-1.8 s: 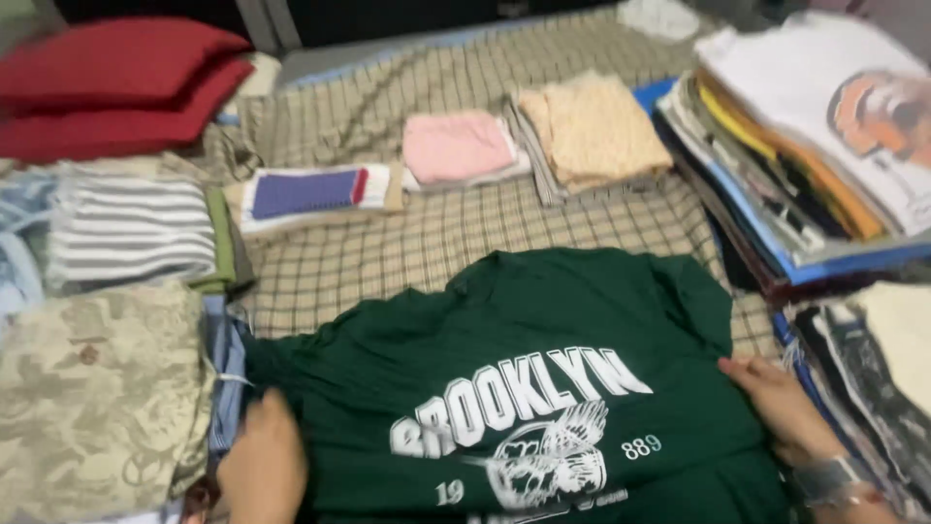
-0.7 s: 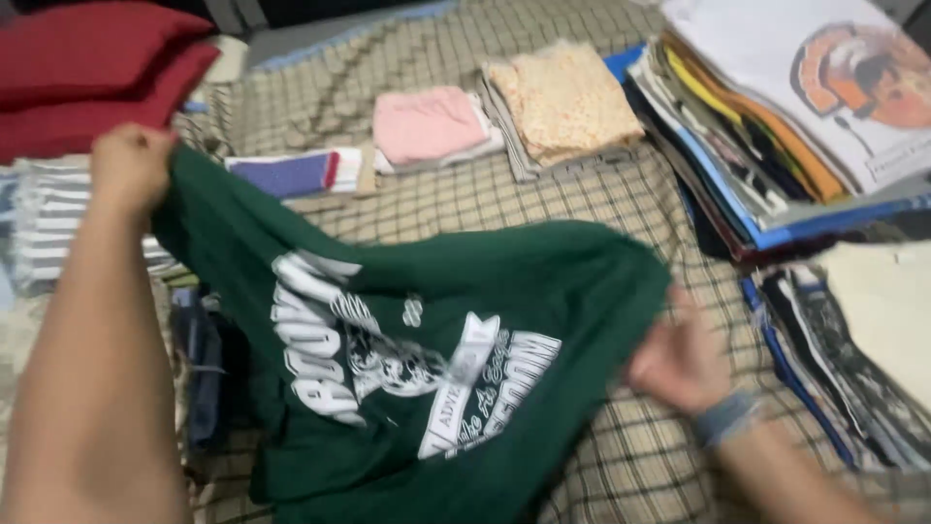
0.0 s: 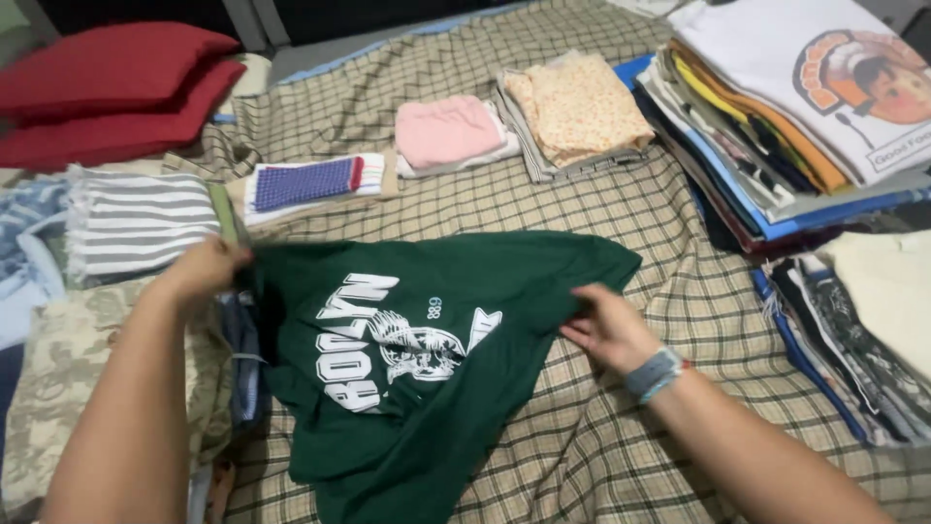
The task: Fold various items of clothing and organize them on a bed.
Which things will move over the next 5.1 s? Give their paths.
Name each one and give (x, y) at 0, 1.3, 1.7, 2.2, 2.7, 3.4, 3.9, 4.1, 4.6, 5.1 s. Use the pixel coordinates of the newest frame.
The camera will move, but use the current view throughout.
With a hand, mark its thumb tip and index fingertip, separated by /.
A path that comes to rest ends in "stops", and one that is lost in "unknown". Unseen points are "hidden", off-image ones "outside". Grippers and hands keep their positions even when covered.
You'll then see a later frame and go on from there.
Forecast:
green Brooklyn T-shirt: (415, 349) (441, 91) (366, 127) (495, 292) (481, 286) (430, 276) (447, 280) (445, 279) (452, 279) (461, 291)
left hand: (242, 258)/(237, 262) outside outside (245, 455)/(236, 450) (381, 346)/(374, 333) (392, 363)/(380, 312) (393, 364)/(381, 316) (396, 366)/(383, 316) (391, 359)/(372, 309) (343, 330)/(359, 329)
right hand: (580, 288)/(573, 291) outside (905, 92)/(888, 80) (757, 343)/(743, 331) (396, 281)/(392, 257) (379, 190)/(373, 175) (388, 274)/(400, 276) (379, 249)/(369, 239) (397, 267)/(401, 239) (415, 439)/(390, 426)

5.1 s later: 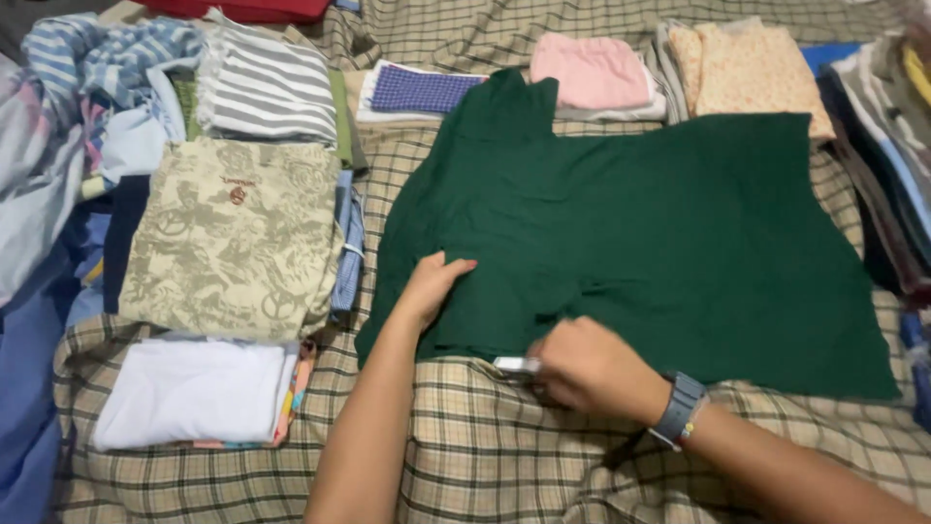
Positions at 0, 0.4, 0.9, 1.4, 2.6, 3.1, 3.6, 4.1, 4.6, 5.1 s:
green Brooklyn T-shirt: (618, 255) (636, 262) (618, 236) (623, 225) (647, 314) (616, 308) (633, 305) (638, 292) (520, 306) (506, 287)
left hand: (466, 257)/(476, 259) (446, 269)/(422, 246) (446, 150)/(416, 147) (461, 91)/(458, 91) (462, 301)/(445, 286) (413, 217)/(390, 225) (410, 213)/(393, 206) (681, 339)/(682, 279) (414, 255)/(442, 253) (501, 273)/(485, 235)
right hand: (547, 388)/(527, 369) (602, 318)/(614, 261) (788, 122)/(781, 88) (822, 115)/(821, 107) (563, 267)/(563, 240) (839, 246)/(894, 247) (856, 260)/(889, 270) (864, 305)/(851, 280) (564, 301)/(570, 241) (558, 263)/(570, 221)

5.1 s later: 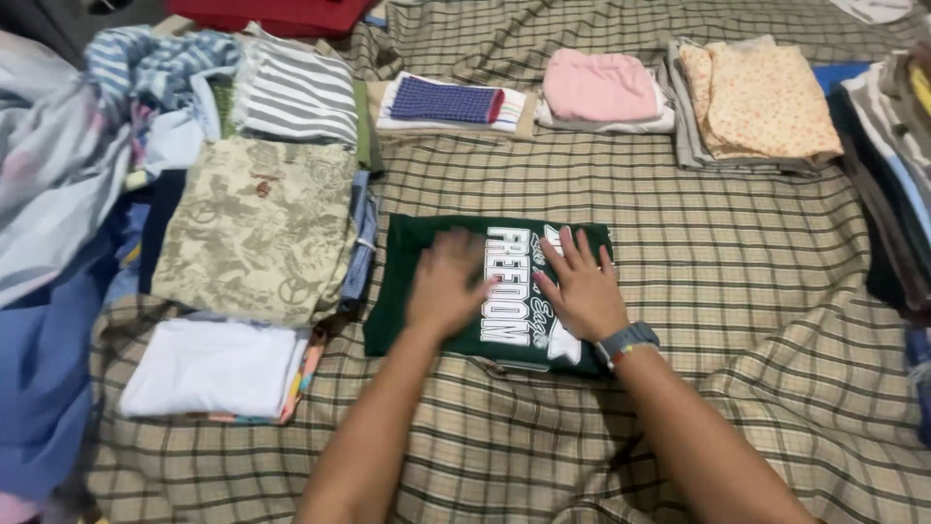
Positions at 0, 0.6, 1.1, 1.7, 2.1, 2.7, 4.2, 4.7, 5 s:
green Brooklyn T-shirt: (495, 294) (585, 342) (709, 256) (724, 282) outside outside hidden hidden hidden
turquoise shorts: hidden hidden hidden hidden hidden hidden outside outside (414, 239)
left hand: (490, 280)/(477, 243) (460, 301)/(452, 274) (486, 180)/(522, 192) (548, 306)/(551, 305) (583, 262)/(607, 263) outside outside (304, 472)/(192, 447) (348, 347)/(320, 295)
right hand: (545, 273)/(558, 233) (565, 348)/(623, 306) (615, 288)/(568, 250) (614, 401)/(605, 398) (703, 394)/(695, 373) outside (300, 473)/(294, 455) (266, 393)/(204, 396) unknown

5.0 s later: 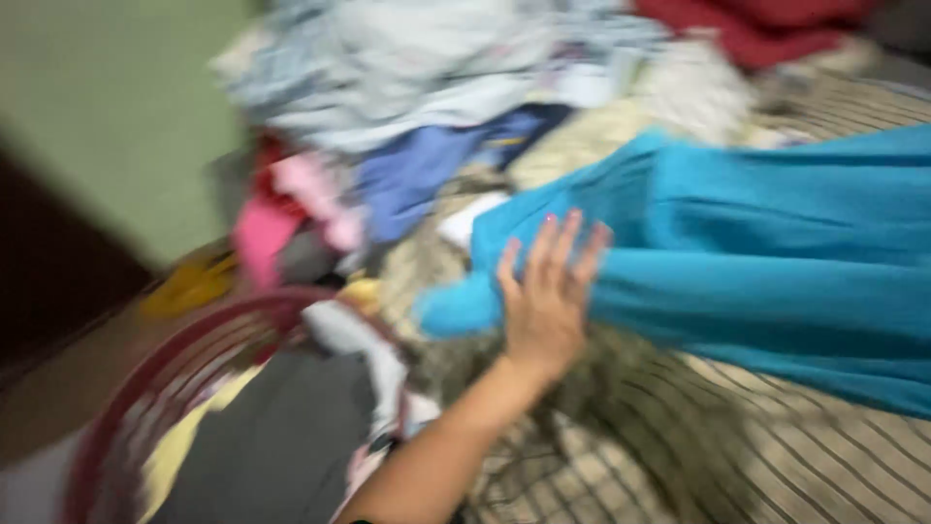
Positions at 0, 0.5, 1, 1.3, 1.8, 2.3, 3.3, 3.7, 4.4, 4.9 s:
turquoise shorts: (713, 255) outside outside outside outside outside outside outside outside outside
left hand: (583, 294)/(607, 239) (690, 366)/(695, 354) (671, 352)/(653, 328) (779, 283)/(745, 287) (708, 315)/(739, 301) (633, 359)/(665, 362) (778, 445)/(807, 411) (722, 381)/(728, 346) (877, 460)/(924, 431) outside

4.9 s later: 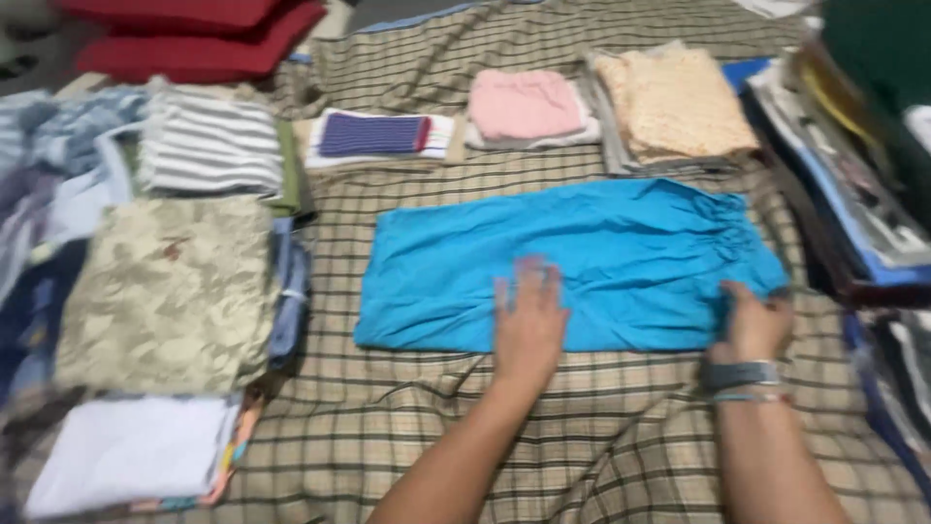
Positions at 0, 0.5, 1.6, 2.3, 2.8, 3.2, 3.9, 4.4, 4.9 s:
turquoise shorts: (567, 269) (463, 255) (470, 257) (445, 266) (445, 266) (445, 266) (445, 266) (445, 266) (448, 279)
beige camouflage-print shorts: (167, 294) (167, 294) (167, 294) (175, 273) (182, 245) outside outside (219, 262) (199, 288)
gray shorts: hidden hidden hidden hidden (68, 338) (175, 283) (155, 121) (496, 218) (664, 265)
folded light blue and navy garments: (288, 291) (288, 291) (288, 291) (288, 291) (288, 291) (289, 251) (318, 77) (485, 208) (562, 268)
left hand: (573, 317)/(551, 272) (573, 319)/(555, 268) (398, 257)/(391, 224) (162, 329)/(116, 349) (106, 262)/(136, 236) outside outside (151, 313)/(132, 314) (377, 262)/(351, 274)
right hand: (723, 281)/(755, 273) (523, 221)/(548, 171) (449, 288)/(467, 234) (432, 304)/(448, 252) (298, 295)/(303, 276) (251, 276)/(281, 252) (317, 96)/(325, 87) unknown

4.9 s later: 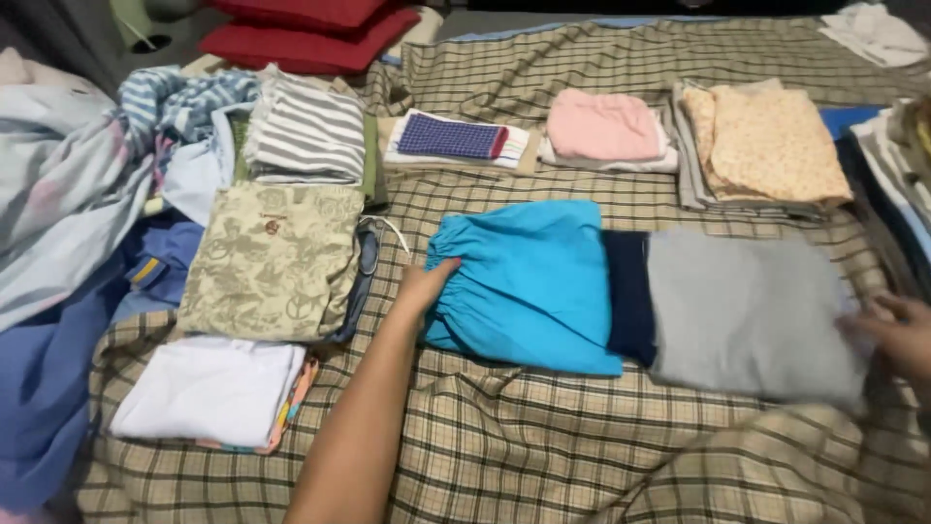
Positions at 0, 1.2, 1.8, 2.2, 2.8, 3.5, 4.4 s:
turquoise shorts: (524, 287) (488, 279) stops
gray shorts: (754, 313) (846, 358) (823, 422) (845, 433) (832, 354) (814, 370) (792, 346)
folded light blue and navy garments: (633, 295) (746, 297) stops
left hand: (456, 258)/(428, 264) (773, 469)/(823, 459) (793, 511)/(764, 452) outside/(824, 517) (747, 265)/(750, 227) (743, 445)/(734, 432) (564, 362)/(577, 361)
right hand: (859, 314)/(902, 296) outside/(921, 390) outside outside (883, 427)/outside (895, 510)/(858, 494) (918, 364)/(917, 365)

